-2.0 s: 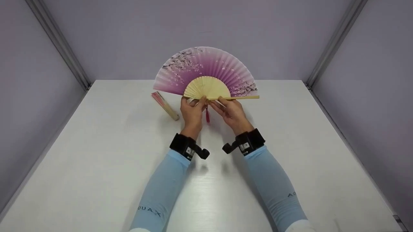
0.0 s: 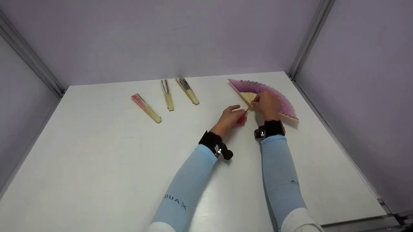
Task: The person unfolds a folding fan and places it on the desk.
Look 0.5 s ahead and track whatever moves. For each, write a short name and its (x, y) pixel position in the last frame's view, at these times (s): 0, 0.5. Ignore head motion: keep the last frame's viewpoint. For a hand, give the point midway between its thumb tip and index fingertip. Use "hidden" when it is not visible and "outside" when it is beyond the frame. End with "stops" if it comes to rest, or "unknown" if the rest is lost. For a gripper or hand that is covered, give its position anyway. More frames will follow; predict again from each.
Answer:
purple folding fan with tassel: (263, 94) (272, 94)

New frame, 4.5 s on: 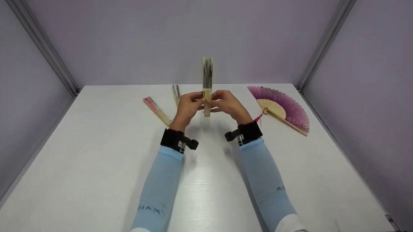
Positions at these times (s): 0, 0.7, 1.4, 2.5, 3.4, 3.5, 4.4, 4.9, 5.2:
white folding fan with dark leaves and flowers: (208, 87) (206, 83) (202, 72) (213, 93) (222, 96) (222, 97) (227, 105) (225, 106) (223, 108)
left hand: (208, 96) (203, 95) (190, 90) (203, 100) (210, 102) (211, 103) (214, 104) (198, 96) (181, 99)
right hand: (208, 101) (210, 99) (216, 91) (208, 111) (214, 108) (216, 108) (218, 113) (212, 104) (194, 99)

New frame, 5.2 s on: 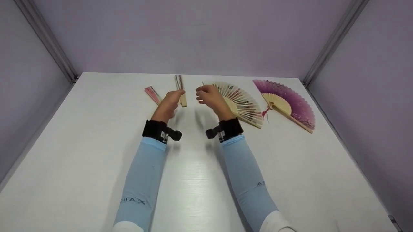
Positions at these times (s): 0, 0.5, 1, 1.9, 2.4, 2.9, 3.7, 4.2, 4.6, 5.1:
white folding fan with red blossoms: (181, 90) (181, 92) (186, 106) (194, 73) (205, 74) (205, 74) (203, 61) (203, 58) (191, 57) (187, 68)
left hand: (184, 90) (182, 96) (189, 104) (197, 82) (205, 85) (205, 85) (190, 78) (195, 78) (182, 77) (173, 77)
right hand: (198, 91) (181, 106) (195, 120) (194, 93) (208, 88) (208, 89) (216, 80) (218, 80) (198, 96) (217, 103)

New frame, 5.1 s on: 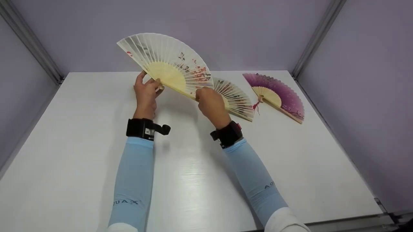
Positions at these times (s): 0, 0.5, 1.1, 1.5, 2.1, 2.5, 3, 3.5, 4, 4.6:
white folding fan with red blossoms: (169, 64) (174, 86) (168, 92) (170, 96) (171, 100) stops
pink and white folding fan: (134, 97) (134, 97) (134, 97) (134, 97) (134, 97) (134, 97) (132, 100) (137, 107) (136, 104) (156, 76)
left hand: (156, 74) (158, 89) (151, 93) (154, 95) (156, 97) (156, 95) (136, 105) (135, 115) (133, 115) (159, 95)
right hand: (200, 101) (188, 116) (178, 123) (179, 125) (179, 125) (178, 126) (156, 111) (141, 119) (138, 108) (160, 88)

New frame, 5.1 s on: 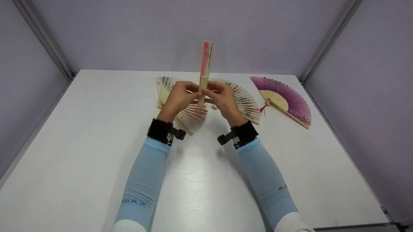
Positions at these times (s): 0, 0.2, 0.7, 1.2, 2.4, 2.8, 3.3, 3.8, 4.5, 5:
pink and white folding fan: (205, 74) (208, 77) (208, 75) (209, 72) (203, 58) (201, 59) (170, 68) (134, 81) (146, 101) hidden
left hand: (202, 92) (206, 93) (208, 92) (205, 91) (198, 79) (199, 80) (166, 80) (127, 91) (135, 107) unknown
right hand: (202, 86) (206, 87) (208, 87) (209, 88) (218, 82) (219, 96) (220, 100) (173, 122) (163, 138) unknown

